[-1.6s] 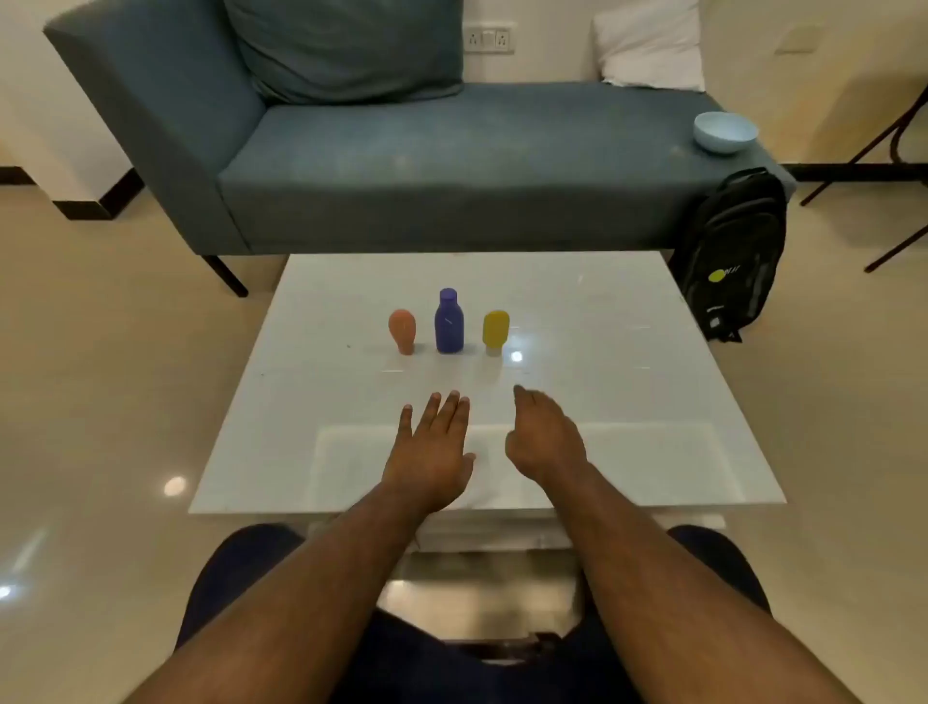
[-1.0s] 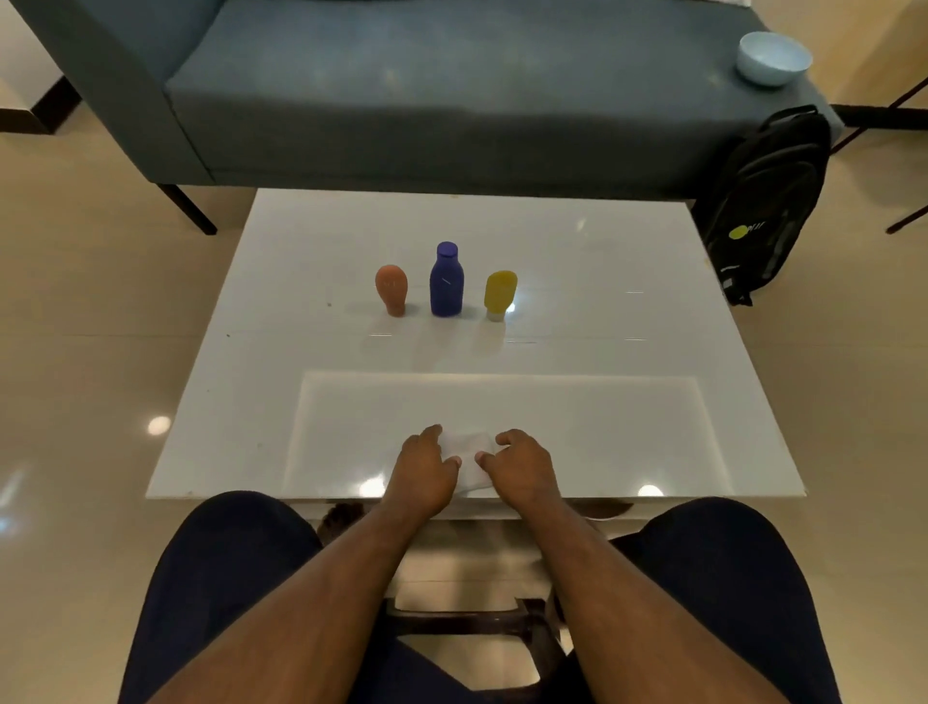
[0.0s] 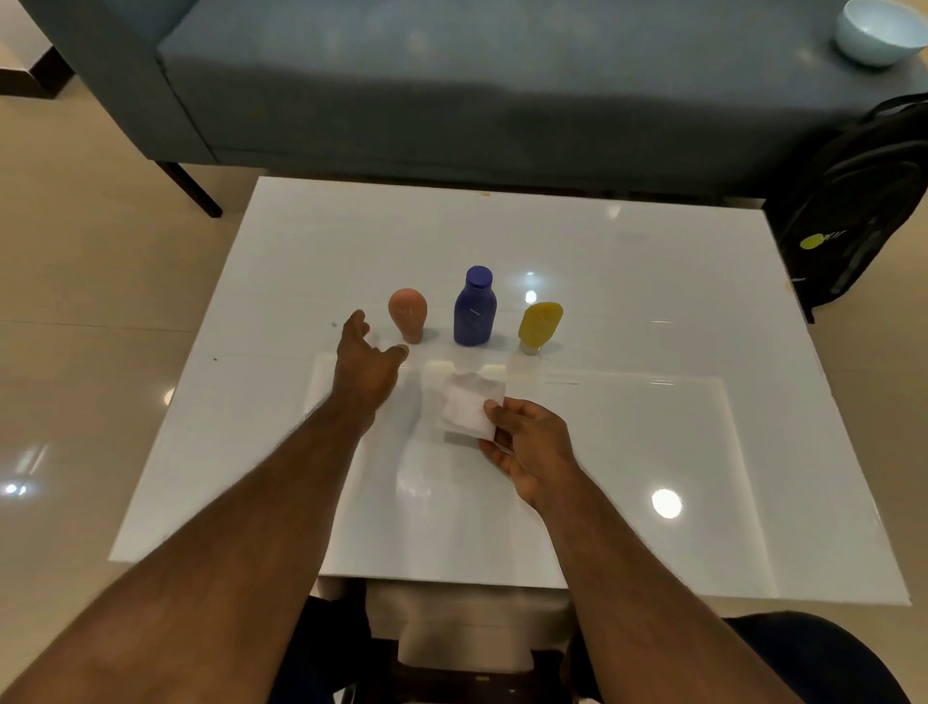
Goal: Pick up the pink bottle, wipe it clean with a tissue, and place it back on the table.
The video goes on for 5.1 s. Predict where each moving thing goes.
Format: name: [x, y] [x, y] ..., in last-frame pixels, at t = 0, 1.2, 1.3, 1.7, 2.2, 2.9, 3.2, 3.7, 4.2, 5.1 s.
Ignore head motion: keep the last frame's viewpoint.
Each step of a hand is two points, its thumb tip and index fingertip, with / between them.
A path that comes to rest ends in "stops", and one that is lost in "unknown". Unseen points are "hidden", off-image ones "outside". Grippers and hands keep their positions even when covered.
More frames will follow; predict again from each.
pink squeeze bottle: [409, 314] [441, 488] [454, 522] [497, 675] outside outside outside outside outside outside
white tissue: [473, 405] [551, 480] [575, 505] [687, 586] [552, 671] [528, 660] [520, 686] [516, 677] [512, 630] [510, 631]
left hand: [408, 347]/[361, 316] [403, 477]/[457, 466] [421, 523]/[475, 504] [461, 703]/[524, 630] outside/[540, 659] outside/[545, 679] outside/[517, 644] outside/[514, 666] outside/[513, 655] outside/[515, 666]
right hand: [487, 406]/[490, 404] [580, 487]/[575, 467] [609, 518]/[608, 488] [729, 609]/[742, 571] [586, 659]/[571, 652] [542, 643]/[524, 591] [544, 665]/[519, 641] [552, 687]/[524, 663] [544, 638]/[518, 589] [540, 666]/[511, 620]

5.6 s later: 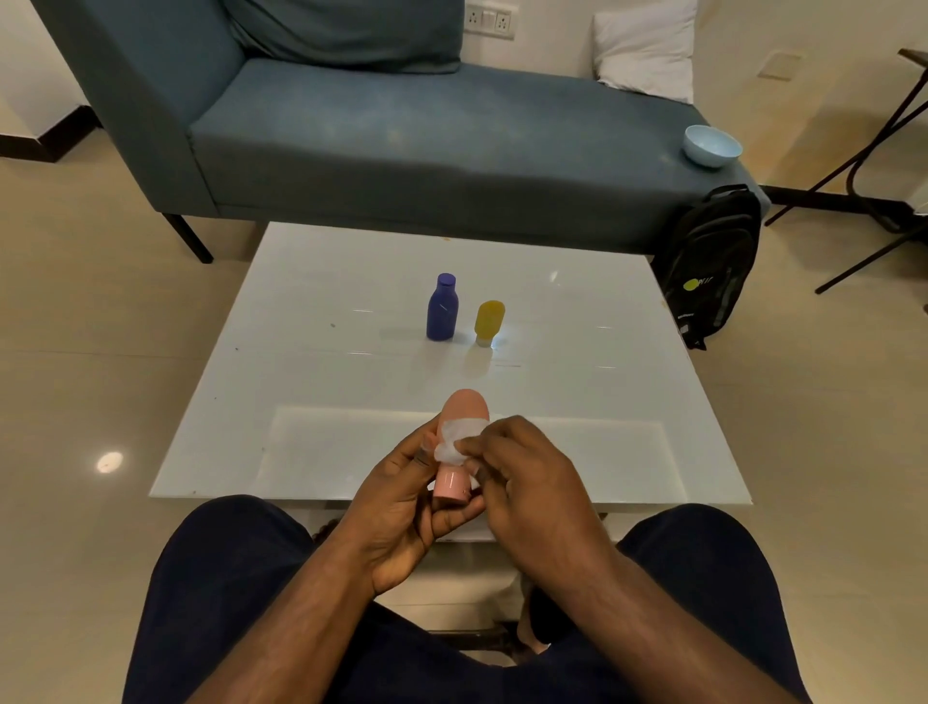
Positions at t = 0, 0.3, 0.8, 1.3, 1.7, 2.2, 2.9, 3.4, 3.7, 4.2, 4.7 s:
pink squeeze bottle: [458, 446] [465, 458] [470, 464] [461, 462] [464, 453] [452, 456] [454, 463] [443, 459] [442, 458] [427, 445] [420, 443]
white tissue: [458, 440] [471, 414] [472, 402] [465, 416] [478, 405] [468, 414] [482, 412] [456, 414] [444, 426] [420, 480] [421, 481]
left hand: [440, 441]/[464, 427] [445, 439]/[467, 421] [452, 454]/[473, 430] [444, 444]/[467, 428] [441, 443]/[463, 427] [434, 427]/[464, 412] [425, 421]/[471, 442] [419, 409]/[469, 425] [424, 415]/[467, 432] [403, 408]/[461, 430] [401, 409]/[454, 421]
right hand: [474, 467]/[454, 439] [485, 426]/[468, 396] [492, 413]/[474, 389] [473, 443]/[456, 414] [495, 425]/[477, 400] [491, 431]/[467, 404] [489, 414]/[470, 397] [473, 434]/[452, 413] [454, 458]/[429, 430] [438, 504]/[408, 486] [440, 500]/[418, 478]

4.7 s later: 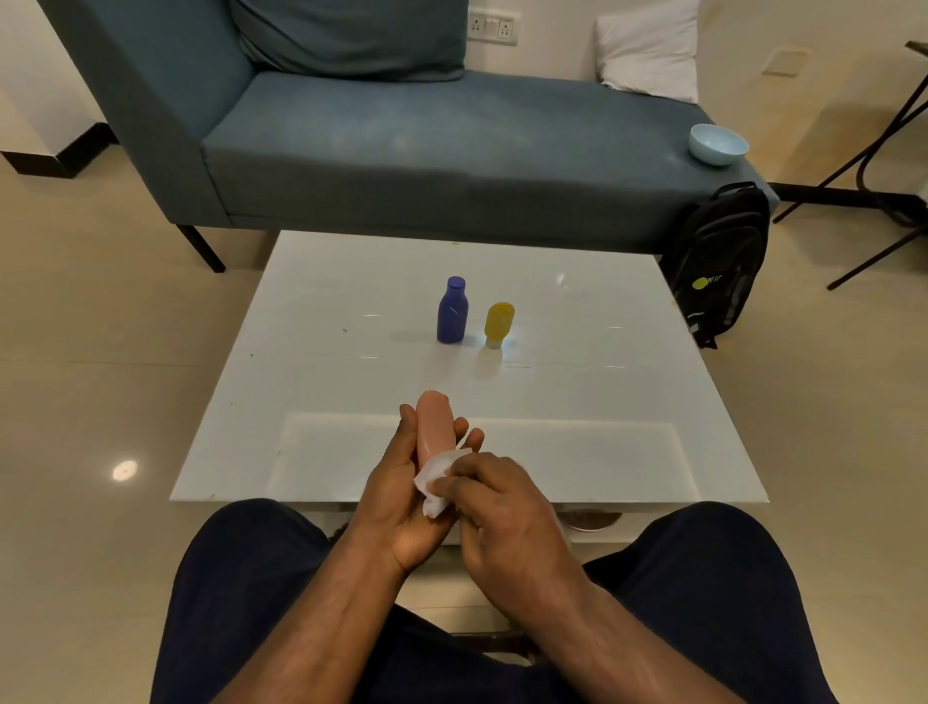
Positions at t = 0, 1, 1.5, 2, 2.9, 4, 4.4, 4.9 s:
pink squeeze bottle: [435, 443] [454, 461] [452, 474] [454, 481] [449, 470] [441, 451] [429, 456] [424, 457]
white tissue: [438, 479] [469, 426] [462, 438] [459, 435] [464, 440] [443, 487] [438, 490] [444, 473]
left hand: [417, 409]/[468, 421] [418, 418]/[459, 412] [410, 418]/[467, 423] [419, 420]/[473, 442] [417, 414]/[465, 437] [432, 419]/[453, 416] [420, 416]/[436, 423] [417, 433]/[424, 423]
right hand: [457, 498]/[435, 476] [471, 454]/[460, 417] [470, 479]/[456, 443] [463, 477]/[449, 458] [481, 457]/[459, 436] [455, 514]/[436, 489] [447, 515]/[430, 489] [466, 494]/[444, 471]

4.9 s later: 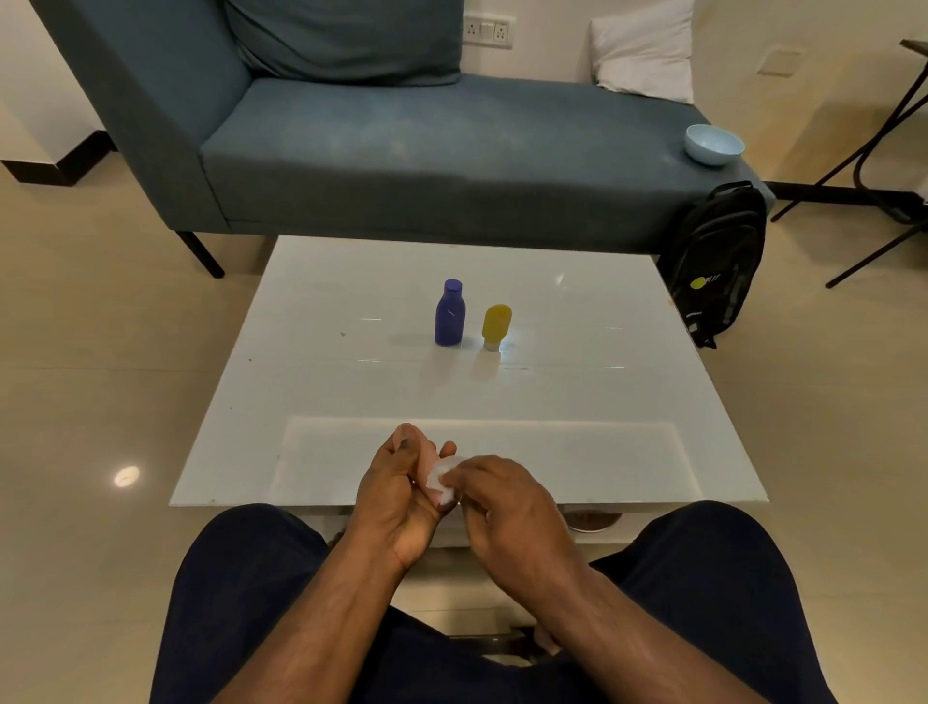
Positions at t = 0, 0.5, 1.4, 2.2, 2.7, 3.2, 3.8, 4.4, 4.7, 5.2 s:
pink squeeze bottle: [422, 460] [421, 465] [407, 461] [450, 475] [448, 479] [443, 482] [438, 470] [445, 480] stops
white tissue: [441, 476] [444, 465] [418, 484] [452, 433] [451, 438] [448, 454] [510, 416] [455, 449] [434, 466] [456, 433]
left hand: [414, 436]/[422, 426] [411, 439]/[415, 434] [404, 416]/[434, 450] [448, 431]/[478, 433] [423, 426]/[472, 437] [431, 417]/[471, 431] [443, 425]/[464, 434] [446, 428]/[475, 444] [433, 425]/[476, 444] [419, 419]/[473, 446]
right hand: [463, 496]/[441, 474] [463, 487]/[443, 469] [441, 507]/[414, 504] [477, 443]/[463, 416] [459, 469]/[449, 459] [458, 477]/[446, 461] [511, 414]/[507, 392] [469, 462]/[450, 454] [446, 498]/[432, 471] [471, 464]/[459, 446]

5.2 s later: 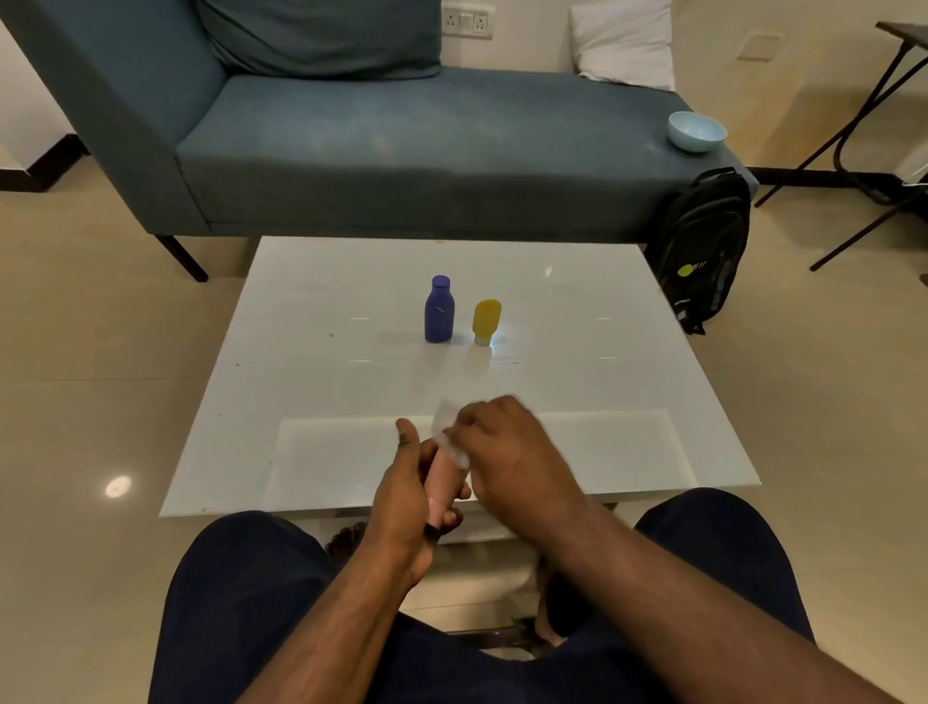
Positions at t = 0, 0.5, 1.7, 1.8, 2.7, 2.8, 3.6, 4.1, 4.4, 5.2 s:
pink squeeze bottle: [444, 480] [437, 471] [435, 467] [431, 462] [427, 461] [429, 462] [426, 468] [441, 469] [441, 469] [428, 467]
white tissue: [448, 431] [446, 458] [436, 480] [425, 505] [440, 499] [438, 489] [466, 457] [462, 443] [460, 440] [437, 455]
left hand: [410, 419]/[466, 444] [430, 423]/[458, 434] [408, 425]/[451, 425] [400, 424]/[443, 415] [428, 434]/[430, 423] [425, 434]/[429, 423] [434, 454]/[446, 447] [439, 442]/[462, 451] stops
right hand: [464, 462]/[452, 445] [470, 467]/[449, 453] [450, 497]/[425, 479] [445, 524]/[418, 508] [448, 510]/[434, 500] [446, 509]/[432, 501] [468, 470]/[460, 451] [466, 451]/[456, 439] [466, 451]/[454, 440] [453, 463]/[437, 448]

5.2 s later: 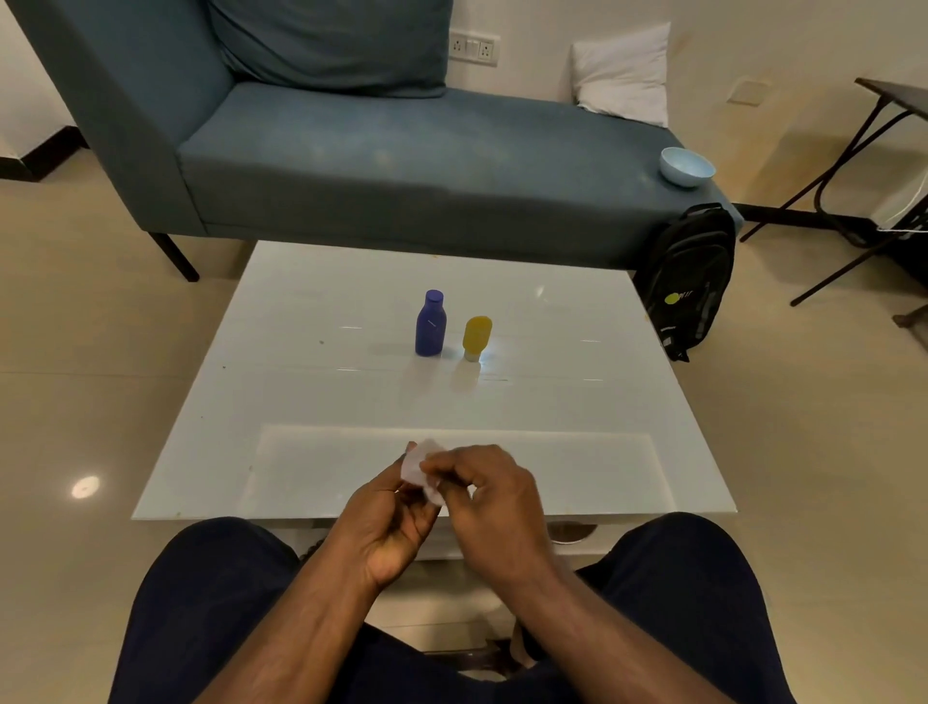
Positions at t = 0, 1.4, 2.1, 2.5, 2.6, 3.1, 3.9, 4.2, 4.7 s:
pink squeeze bottle: [412, 479] [444, 482] [427, 474] [431, 478] [431, 479] [427, 478] [441, 485] [449, 476] [431, 487]
white tissue: [422, 467] [464, 428] [454, 466] [455, 457] [454, 451] [437, 481] [453, 437] [491, 430] [439, 447]
left hand: [427, 455]/[443, 459] [430, 447]/[461, 457] [406, 442]/[436, 450] [419, 447]/[451, 451] [421, 449]/[453, 452] [411, 455]/[434, 458] [429, 457]/[453, 452] [458, 482]/[452, 451] [469, 491]/[445, 450]
right hand: [437, 476]/[422, 460] [476, 428]/[465, 410] [453, 466]/[450, 447] [458, 457]/[450, 442] [458, 450]/[448, 436] [442, 479]/[426, 466] [463, 436]/[452, 426] [492, 419]/[486, 404] [451, 444]/[440, 434]

